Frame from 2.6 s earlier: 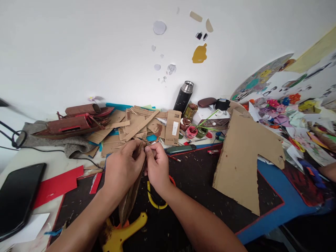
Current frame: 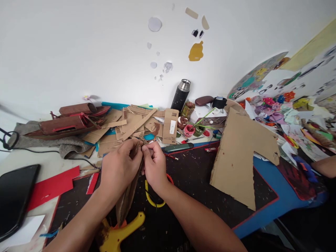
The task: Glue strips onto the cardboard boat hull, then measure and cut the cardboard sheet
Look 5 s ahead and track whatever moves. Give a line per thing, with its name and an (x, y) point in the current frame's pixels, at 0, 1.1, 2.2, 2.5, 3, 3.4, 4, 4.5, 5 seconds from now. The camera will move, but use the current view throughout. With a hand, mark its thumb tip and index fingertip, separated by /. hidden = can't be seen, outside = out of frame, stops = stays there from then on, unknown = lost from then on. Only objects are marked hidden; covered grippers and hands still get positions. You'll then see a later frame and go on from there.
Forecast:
cardboard boat hull: (130, 188) (130, 188) (129, 188) (129, 188) (130, 188) (131, 188) (132, 190) (133, 194) (132, 194)
left hand: (139, 148)/(139, 146) (139, 148)/(139, 147) (138, 148)/(139, 146) (138, 148)/(139, 146) (138, 148)/(139, 147) (139, 148)/(139, 147) (140, 149)/(139, 138) stops

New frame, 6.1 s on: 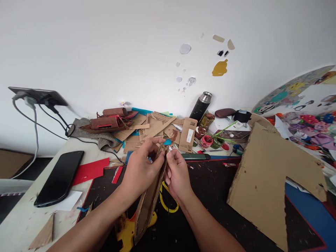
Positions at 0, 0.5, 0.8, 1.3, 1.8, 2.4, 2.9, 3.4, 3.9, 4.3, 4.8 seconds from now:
cardboard boat hull: (150, 194) (150, 189) (148, 189) (149, 186) (148, 181) (150, 185) (148, 182) (155, 173) (151, 172) stops
left hand: (162, 151)/(164, 141) (161, 152)/(164, 141) (160, 152)/(164, 141) (159, 149)/(161, 139) (159, 143)/(158, 137) (158, 137)/(159, 138) (154, 134)/(157, 135) (164, 148)/(163, 143) (166, 151)/(165, 148) (167, 156)/(166, 151) (166, 154)/(167, 151)
right hand: (168, 151)/(169, 161) (168, 151)/(166, 161) (168, 150)/(166, 161) (166, 151)/(164, 160) (158, 156)/(160, 158) (158, 155)/(158, 160) (155, 157)/(154, 162) (168, 150)/(166, 155) (165, 152)/(164, 156) (169, 151)/(166, 157) (165, 153)/(162, 163)

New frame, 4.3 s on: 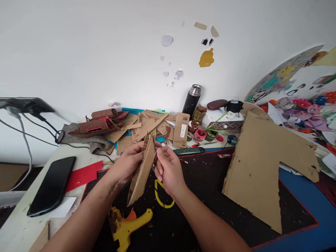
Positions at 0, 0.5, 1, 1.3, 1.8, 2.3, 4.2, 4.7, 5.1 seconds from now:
cardboard boat hull: (142, 170) (140, 169) (138, 168) (137, 169) (118, 157) (116, 155) (114, 156) (125, 162) (124, 162)
yellow hot glue gun: (127, 226) (127, 226) (127, 226) (127, 226) (127, 226) (127, 225) (160, 152) (171, 150) (167, 153)
left hand: (156, 154)/(157, 148) (156, 151)/(159, 148) (155, 155)/(155, 149) (155, 155)/(154, 149) (131, 136)/(129, 133) (124, 135)/(124, 131) (129, 141)/(127, 137) (141, 145)/(138, 146) (142, 146)/(138, 147)
right hand: (158, 148)/(157, 155) (153, 151)/(153, 161) (152, 153)/(152, 163) (150, 154)/(151, 165) (112, 211)/(119, 198) (124, 249)/(122, 213) (158, 153)/(146, 159) (168, 151)/(154, 163) (163, 155)/(155, 172)

